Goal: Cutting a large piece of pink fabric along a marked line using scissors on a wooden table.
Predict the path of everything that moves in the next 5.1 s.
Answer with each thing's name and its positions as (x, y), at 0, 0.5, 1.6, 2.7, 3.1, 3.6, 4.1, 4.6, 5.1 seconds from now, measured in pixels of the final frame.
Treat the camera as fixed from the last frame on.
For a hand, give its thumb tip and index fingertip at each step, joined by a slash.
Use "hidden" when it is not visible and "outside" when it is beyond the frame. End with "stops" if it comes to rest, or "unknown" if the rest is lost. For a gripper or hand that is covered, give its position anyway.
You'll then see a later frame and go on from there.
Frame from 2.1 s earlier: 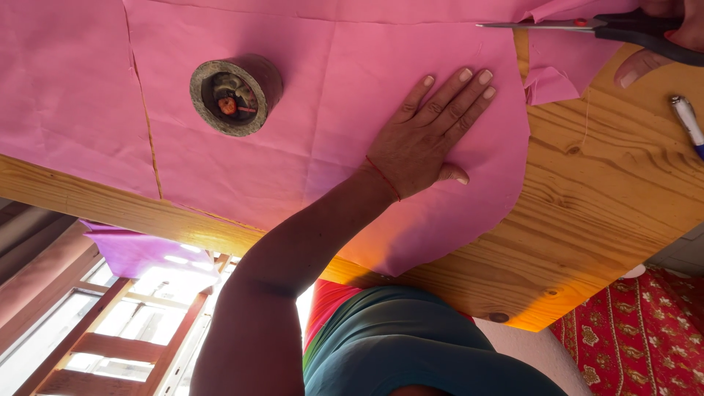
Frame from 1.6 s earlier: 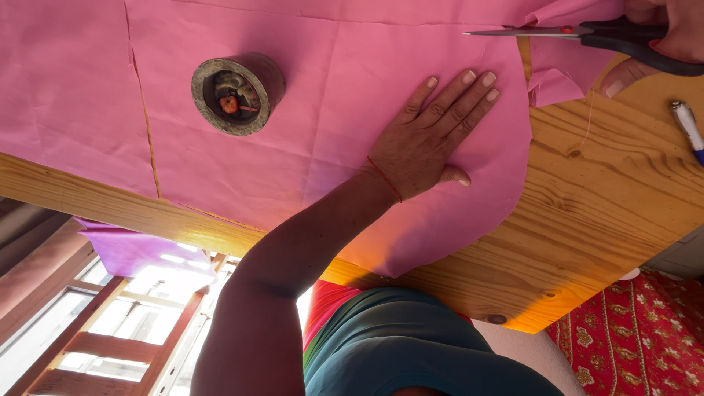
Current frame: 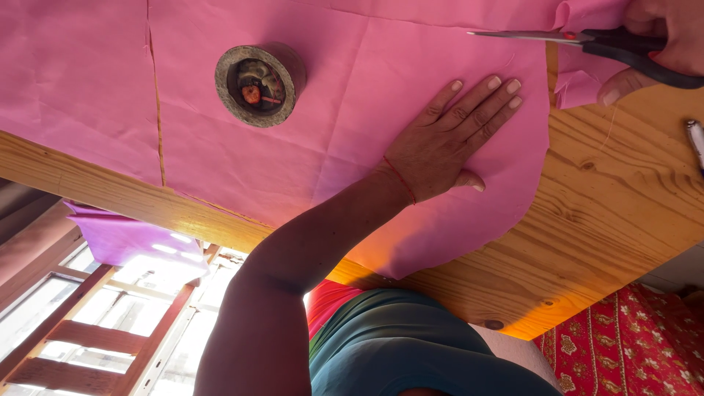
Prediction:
black-handled scissors: (588, 38) (583, 38) (567, 35) (538, 34) (524, 35) (515, 39) (519, 43) (521, 46) (506, 41)
left hand: (482, 189)/(518, 101) (480, 189)/(520, 101) (484, 189)/(523, 101) (486, 190)/(525, 101) (487, 191)/(527, 100) (488, 192)/(526, 102) (489, 193)/(528, 103) (489, 195)/(526, 107) (491, 198)/(528, 111)
right hand: (599, 97)/(628, 65) (595, 97)/(620, 61) (581, 98)/(600, 72) (550, 95)/(614, 45) (536, 99)/(604, 49) (529, 108)/(587, 58) (533, 112)/(587, 65) (534, 107)/(592, 64) (521, 106)/(571, 65)

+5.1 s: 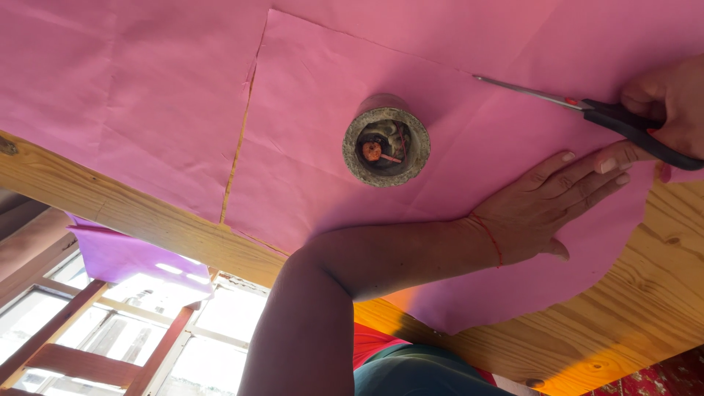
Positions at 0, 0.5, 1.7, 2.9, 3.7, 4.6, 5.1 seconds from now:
black-handled scissors: (588, 107) (573, 108) (561, 86) (537, 61) (512, 57) (475, 45) (448, 38)
left hand: (562, 258)/(623, 182) (564, 260)/(627, 180) (574, 254)/(635, 175) (585, 252)/(652, 170) (586, 256)/(649, 174) stops
right hand: (600, 171)/(658, 139) (586, 167)/(646, 132) (569, 143)/(627, 114) (550, 123)/(608, 90) (527, 112)/(578, 89) (493, 96)/(535, 84) (467, 86)/(519, 83)

